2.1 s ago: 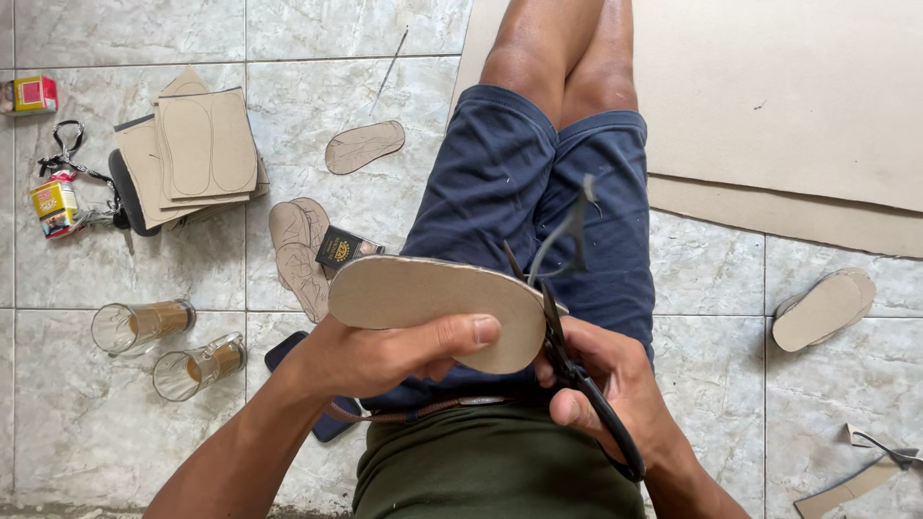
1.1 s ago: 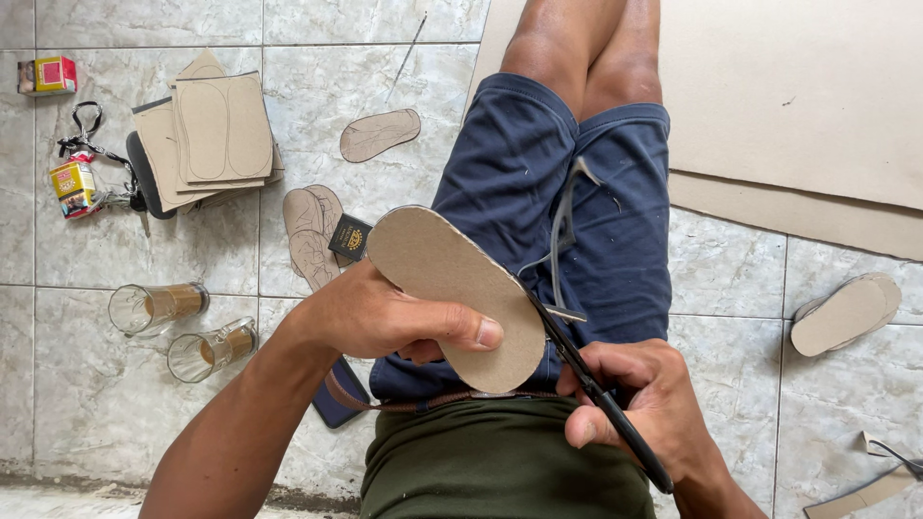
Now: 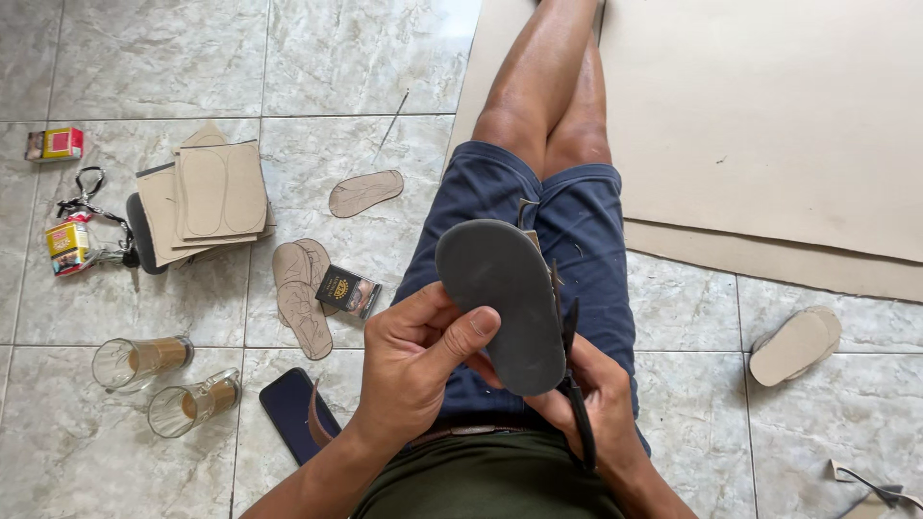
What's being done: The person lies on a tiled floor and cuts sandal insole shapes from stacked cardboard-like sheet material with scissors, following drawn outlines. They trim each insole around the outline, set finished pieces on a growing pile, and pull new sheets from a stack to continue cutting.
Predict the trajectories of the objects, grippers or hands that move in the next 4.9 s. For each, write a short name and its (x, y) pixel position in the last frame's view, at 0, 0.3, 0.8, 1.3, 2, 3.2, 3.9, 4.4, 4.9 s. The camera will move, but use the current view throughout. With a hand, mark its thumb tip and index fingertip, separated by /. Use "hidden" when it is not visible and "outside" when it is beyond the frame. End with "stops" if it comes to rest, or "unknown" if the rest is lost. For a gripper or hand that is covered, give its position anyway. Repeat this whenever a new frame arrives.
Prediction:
black scissors: (573, 386) (574, 382) (591, 345) (710, 355) (727, 373) (538, 304) (554, 285) (585, 257) (577, 266)
tan insole with dark back: (505, 303) (510, 307) (493, 308) (617, 334) (815, 343) stops
thin curved offcut: (531, 231) (531, 231) (531, 231) (531, 231) (670, 299) hidden hidden hidden hidden
tan sheet with two insole outlines: (221, 190) (221, 190) (221, 190) (221, 190) (221, 190) (221, 190) (370, 212) (510, 265) (502, 280)
dark-backed insole with pen marks: (143, 234) (143, 234) (143, 234) (143, 234) (143, 234) (143, 234) (143, 234) (126, 218) (144, 224)
left hand: (486, 321)/(501, 290) (492, 318)/(509, 289) (479, 324)/(489, 310) (564, 351)/(590, 304) (632, 321)/(649, 288) (311, 214)/(285, 192) (422, 273)/(338, 210) (100, 210)/(92, 207) (126, 250)/(126, 255)
right hand: (525, 382)/(528, 341) (528, 379)/(528, 357) (570, 363)/(561, 376) (666, 369)/(659, 366) (708, 366)/(693, 373) (516, 351)/(535, 298) (539, 311)/(526, 313) (559, 279)/(563, 284) (545, 296)/(554, 294)

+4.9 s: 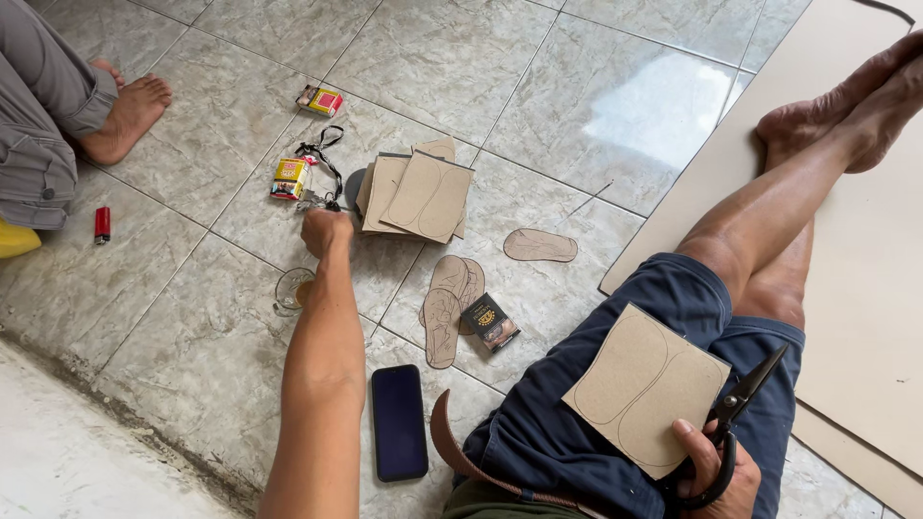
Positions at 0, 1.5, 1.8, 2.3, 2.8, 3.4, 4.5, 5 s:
black scissors: (728, 414) (741, 384) (727, 371) (725, 450) (767, 483) (707, 481) (695, 480) (707, 491)
tan sheet with two insole outlines: (646, 389) (654, 352) (636, 341) (715, 260) (779, 314) (746, 323) (710, 387) (741, 419)
dark-backed insole with pen marks: (353, 190) (382, 162) (381, 184) stops
left hand: (337, 205)/(332, 208) (386, 177)/(378, 174) (524, 261)/(526, 271) (711, 313)/(701, 330) (754, 389)/(729, 410) (723, 400)/(700, 428) (683, 394)/(671, 415) (709, 417)/(695, 438)
right hand: (681, 425)/(689, 428) (691, 394)/(694, 405) (683, 380)/(685, 392) (732, 470)/(682, 470) (779, 514)/(698, 423) (669, 500)/(679, 490) (683, 518)/(655, 500) outside/(663, 518)

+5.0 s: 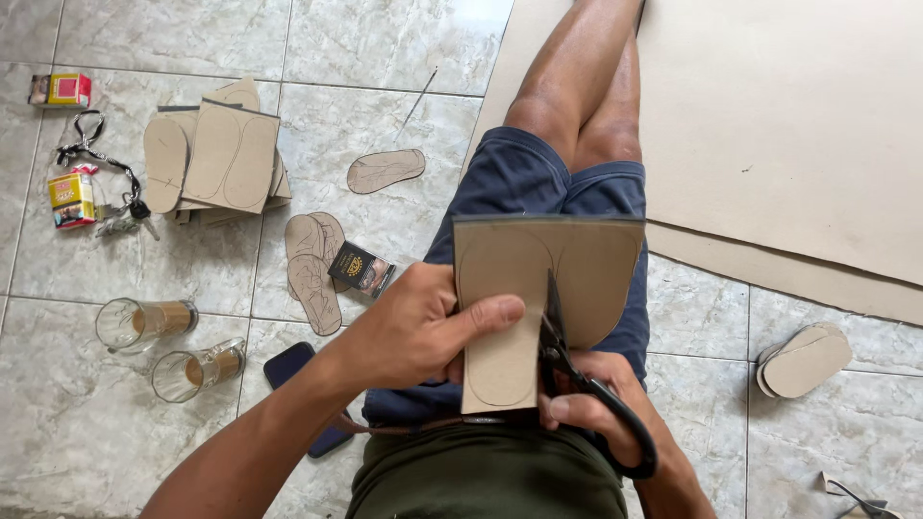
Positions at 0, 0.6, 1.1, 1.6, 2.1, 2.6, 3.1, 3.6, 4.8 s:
black scissors: (562, 360) (574, 354) (566, 365) (566, 361) (568, 379) (558, 381) (570, 364) (577, 370) (566, 367)
tan sheet with two insole outlines: (541, 296) (542, 289) (537, 314) (529, 334) (512, 359) (470, 368) (470, 327) (468, 335) (456, 286)
left hand: (513, 305)/(516, 327) (506, 280)/(518, 297) (509, 299)/(519, 306) (513, 309)/(520, 314) (516, 332)/(518, 344) (523, 329)/(515, 335) (513, 336)/(523, 304) (512, 327)/(529, 340) (501, 305)/(507, 299)
right hand: (543, 399)/(533, 399) (534, 371)/(540, 353) (547, 377)/(548, 369) (539, 387)/(538, 366) (538, 394)/(542, 366) (532, 411)/(538, 391) (545, 392)/(533, 345) (574, 411)/(545, 354) (570, 412)/(531, 359)

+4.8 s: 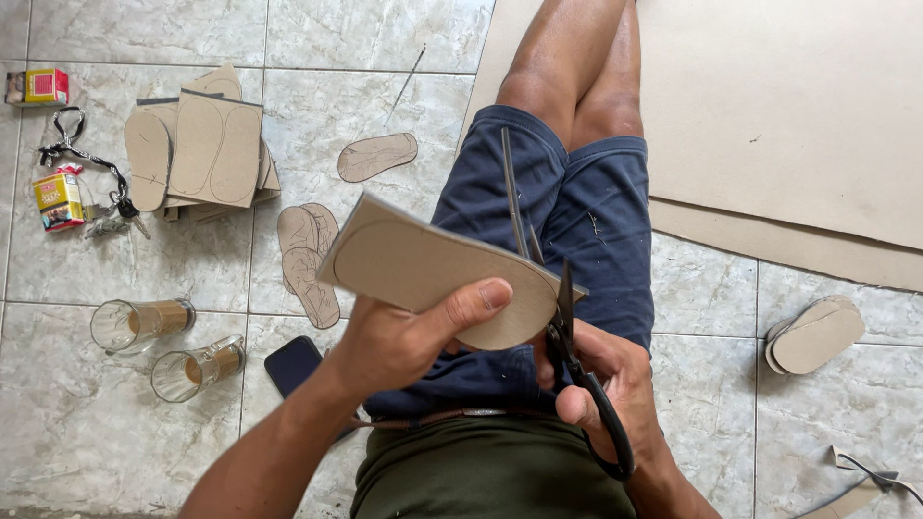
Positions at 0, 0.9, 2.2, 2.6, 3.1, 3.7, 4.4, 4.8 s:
black scissors: (567, 353) (556, 378) (586, 401) (578, 344) (590, 401) (570, 383) (563, 381) (565, 366)
tan sheet with two insole outlines: (447, 274) (521, 186) (552, 280) (576, 314) (580, 325) (578, 313) (553, 318) (572, 296)
tan insole with dark back: hidden (460, 279) (515, 345) (538, 372) (534, 397) (502, 403) (446, 379) (453, 343)
left hand: (496, 292)/(502, 286) (469, 279)/(478, 273) (496, 304)/(518, 291) (517, 324)/(539, 308) (522, 344)/(547, 330) (517, 349)/(537, 352) (516, 304)/(509, 324) (501, 319)/(522, 324)
right hand: (571, 403)/(531, 345) (542, 430)/(543, 394) (537, 398)/(535, 362) (536, 399)/(549, 377) (546, 416)/(550, 386) (537, 399)/(537, 366) (542, 419)/(539, 394) (537, 394)/(529, 347)

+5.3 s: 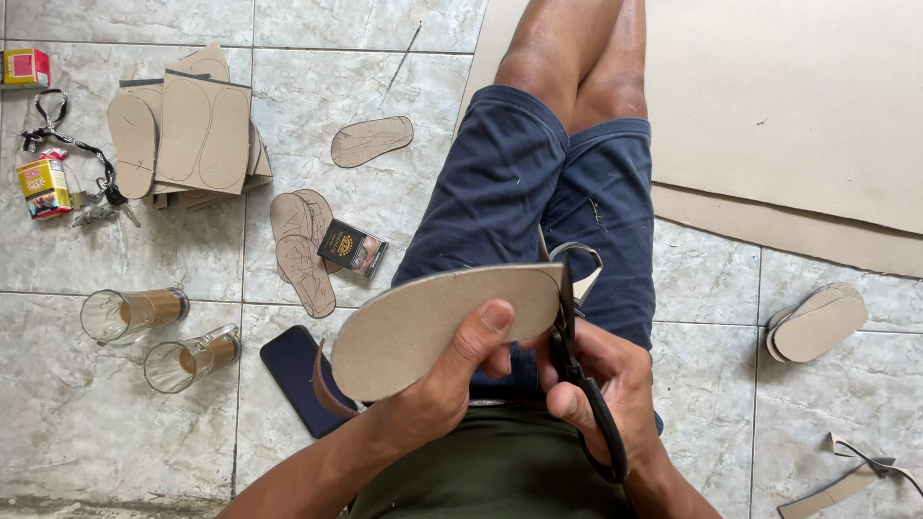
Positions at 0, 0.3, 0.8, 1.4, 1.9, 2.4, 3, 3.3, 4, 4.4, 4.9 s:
black scissors: (570, 360) (570, 355) (566, 353) (562, 372) (559, 364) (642, 340) (591, 358) (628, 318) (656, 307) (709, 327) (867, 390)
tan sheet with two insole outlines: (580, 274) (582, 273) (574, 272) (564, 282) (626, 223) (626, 223) (626, 223) (626, 223) (626, 223) (626, 223) (536, 248)
tan insole with dark back: (444, 326) (440, 315) (436, 302) (431, 288) (435, 290) (542, 317) (542, 289) (535, 285) (572, 292) (626, 323) (836, 341)
left hand: (502, 310)/(521, 320) (498, 310)/(510, 327) (497, 318)/(503, 322) (489, 319)/(476, 335) (486, 323)/(469, 338) (507, 282)/(510, 220) (528, 297)/(545, 257) (524, 296)/(541, 263) (567, 308)/(583, 281) (623, 351)/(686, 326) (533, 287)/(564, 253)
right hand: (557, 396)/(535, 350) (550, 396)/(532, 346) (577, 411)/(534, 338) (553, 433)/(533, 378) (529, 404)/(557, 396) (570, 374)/(567, 348) (546, 345)/(548, 321) (593, 325)/(581, 320) (643, 335)/(600, 337) (662, 347)/(644, 333) (846, 370)/(815, 376)

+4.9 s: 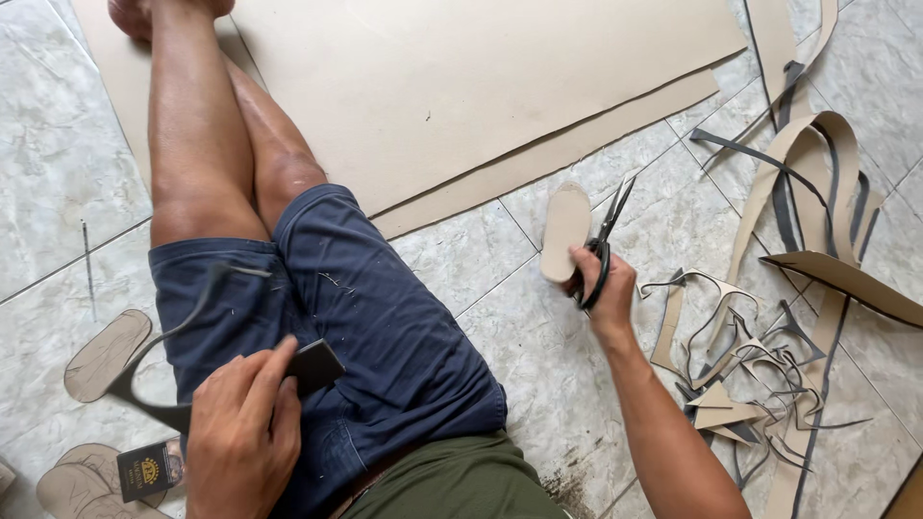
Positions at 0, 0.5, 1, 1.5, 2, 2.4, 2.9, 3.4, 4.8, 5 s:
black scissors: (598, 252) (421, 302) (368, 379) (364, 423) (364, 418) (352, 414) (330, 419) (336, 424) (311, 420) (315, 419)
tan sheet with two insole outlines: (238, 368) (329, 336) (147, 463) (136, 518) outside outside outside outside (66, 486) (50, 484)
left hand: (293, 385)/(289, 342) (324, 381)/(313, 369) (147, 403)/(194, 371) (184, 428)/(226, 404) (191, 435)/(235, 418) (204, 439)/(241, 426) (216, 448)/(243, 440) (138, 408)/(171, 431) (186, 443)/(218, 444) (182, 446)/(207, 457)
right hand: (577, 250)/(571, 265) (397, 343)/(390, 333) (353, 416)/(326, 388) (310, 449)/(293, 396) (325, 440)/(311, 408) (332, 443)/(310, 419) (324, 465)/(296, 419) (329, 474)/(332, 447) (297, 471)/(306, 430) (300, 475)/(309, 429)

